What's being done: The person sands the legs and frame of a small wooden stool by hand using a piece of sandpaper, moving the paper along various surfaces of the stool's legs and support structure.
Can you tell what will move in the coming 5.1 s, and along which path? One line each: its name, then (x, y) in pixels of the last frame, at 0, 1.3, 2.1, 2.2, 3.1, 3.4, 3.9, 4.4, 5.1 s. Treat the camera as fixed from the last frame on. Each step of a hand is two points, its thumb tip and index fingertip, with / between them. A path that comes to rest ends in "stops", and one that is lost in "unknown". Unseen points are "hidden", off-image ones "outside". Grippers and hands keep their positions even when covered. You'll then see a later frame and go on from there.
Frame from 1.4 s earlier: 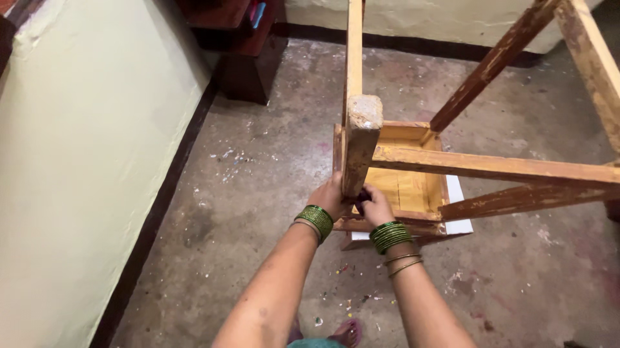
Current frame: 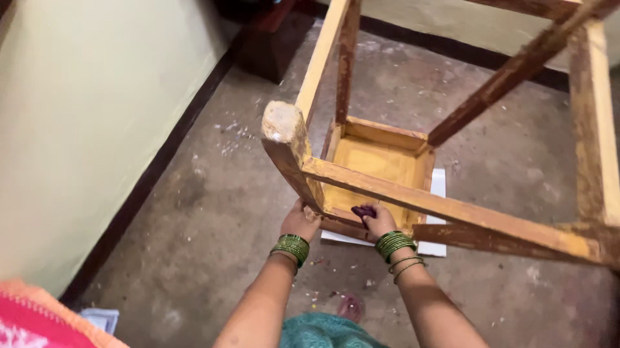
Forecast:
dark purple sandpaper wad: (363, 213) (341, 206) (345, 203) (347, 202) (351, 203) (347, 201) (350, 200) (348, 203) (345, 209)
left hand: (322, 215)/(307, 196) (328, 212)/(321, 205) (332, 211)/(322, 199) (332, 209)/(322, 199) (330, 212)/(321, 198) (331, 212)/(320, 201) (329, 211)/(318, 197) (329, 210)/(320, 199) (331, 208)/(322, 203)
right hand: (363, 216)/(363, 207) (334, 213)/(335, 206) (343, 210)/(344, 206) (341, 208)/(343, 203) (345, 204)/(342, 196) (344, 207)/(342, 197) (345, 198)/(343, 190) (336, 203)/(334, 190) (340, 207)/(340, 200)

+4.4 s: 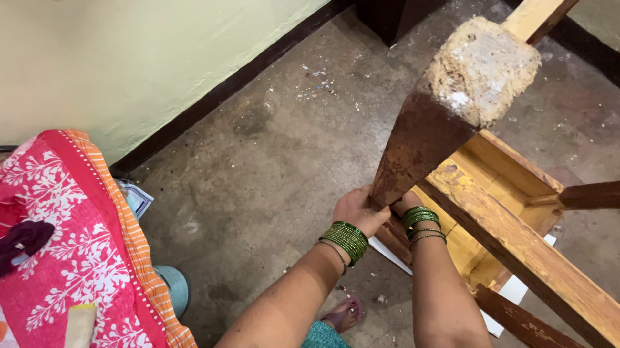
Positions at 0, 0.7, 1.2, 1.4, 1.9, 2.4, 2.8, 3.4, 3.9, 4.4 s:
dark purple sandpaper wad: (402, 206) (397, 210) (394, 208) (396, 214) (406, 210) (402, 205) (412, 201) (361, 208) (349, 191) (383, 154)
left hand: (389, 208)/(382, 191) (391, 207)/(382, 196) (398, 205)/(391, 193) (399, 202)/(391, 188) (399, 213)/(391, 195) (380, 209)/(387, 189) (365, 209)/(377, 188) (368, 214)/(364, 190) (346, 195)/(355, 179) (381, 165)/(379, 138)
right hand: (387, 199)/(391, 184) (392, 207)/(395, 198) (399, 200)/(392, 196) (390, 205)/(391, 208) (406, 201)/(404, 190) (397, 206)/(409, 191) (409, 205)/(424, 183) (381, 216)/(371, 202) (412, 214)/(434, 191) (417, 191)/(425, 175)

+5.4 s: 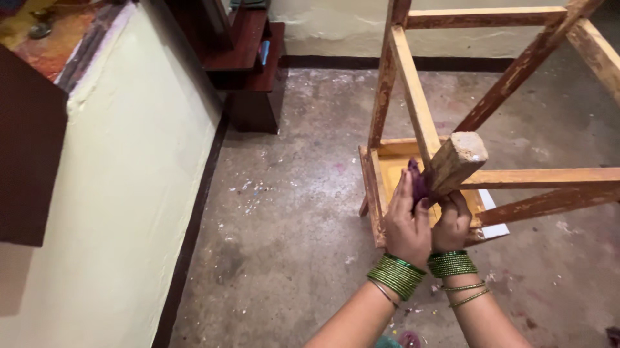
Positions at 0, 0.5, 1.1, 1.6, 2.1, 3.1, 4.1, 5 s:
dark purple sandpaper wad: (418, 184) (413, 181) (392, 191) (398, 185) (391, 203) (390, 199) (391, 201) (382, 231)
left hand: (421, 202)/(405, 171) (408, 209)/(407, 169) (393, 203)/(385, 179) (396, 200)/(391, 173) (389, 208)/(390, 194) (383, 209)/(386, 186) (386, 211)/(387, 186) (381, 228)/(387, 224)
right hand: (447, 198)/(435, 186) (436, 197)/(425, 186) (436, 192)/(427, 181) (431, 192)/(422, 185) (438, 193)/(430, 182) (433, 194)/(425, 185) (434, 190)/(426, 181) (390, 230)/(389, 216)

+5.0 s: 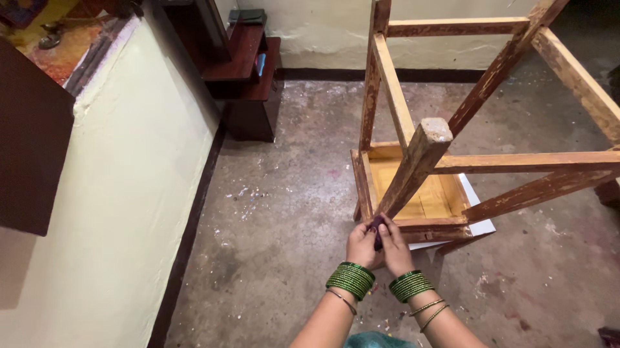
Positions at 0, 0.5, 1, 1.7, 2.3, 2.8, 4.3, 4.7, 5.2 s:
dark purple sandpaper wad: (376, 230) (377, 225) (397, 212) (431, 204) (451, 173) (435, 169) (426, 192) (437, 198) (430, 185)
left hand: (374, 228)/(380, 223) (372, 221)/(377, 214) (379, 215)/(382, 204) (396, 201)/(396, 188) (413, 152)/(411, 138) (414, 148)/(424, 137) (434, 165)/(428, 140) stops
right hand: (383, 228)/(381, 215) (383, 221)/(383, 208) (392, 216)/(398, 198) (419, 207)/(431, 186) (435, 173)/(456, 155) (420, 166)/(452, 154) (414, 192)/(435, 178) (435, 196)/(454, 186) (424, 180)/(452, 171)

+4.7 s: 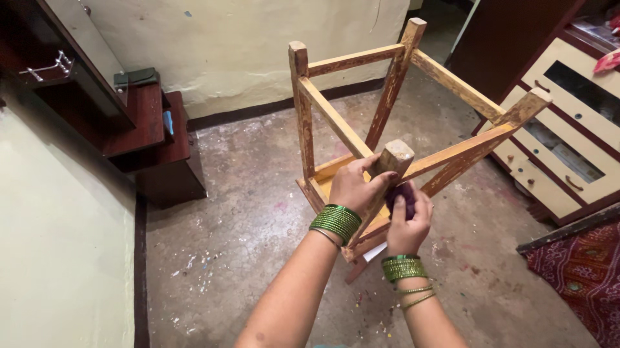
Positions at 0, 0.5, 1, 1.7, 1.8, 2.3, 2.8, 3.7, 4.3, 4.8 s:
dark purple sandpaper wad: (401, 199) (394, 191) (407, 198) (394, 201) (390, 206) (404, 190) (385, 213) (362, 202) (378, 177) (371, 196)
left hand: (393, 175)/(379, 156) (392, 175)/(378, 156) (391, 178)/(376, 158) (394, 176)/(378, 156) (394, 176)/(377, 155) (395, 177)/(379, 157) (388, 177)/(375, 156) (368, 204)/(359, 186) (381, 188)/(370, 165) (371, 204)/(364, 184)
right hand: (400, 198)/(410, 185) (388, 188)/(406, 174) (401, 193)/(413, 184) (384, 198)/(399, 184) (383, 205)/(394, 190) (397, 186)/(414, 170) (378, 214)/(384, 198) (396, 211)/(394, 195) (402, 180)/(403, 160) (395, 181)/(400, 160)

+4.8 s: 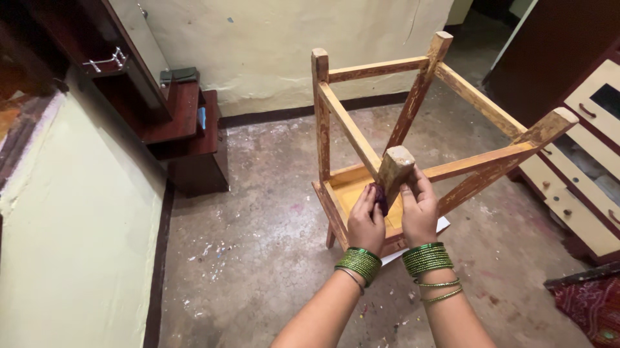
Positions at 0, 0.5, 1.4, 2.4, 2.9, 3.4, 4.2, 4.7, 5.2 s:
dark purple sandpaper wad: (379, 196) (383, 177) (376, 187) (362, 211) (375, 190) (366, 209) (372, 201) (365, 225) (375, 206)
left hand: (377, 204)/(373, 184) (387, 189)/(380, 166) (380, 198)/(372, 178) (360, 212)/(357, 200) (375, 197)/(368, 178) (364, 213)/(362, 200) (370, 209)/(364, 190) (365, 222)/(361, 210) (374, 213)/(368, 194)

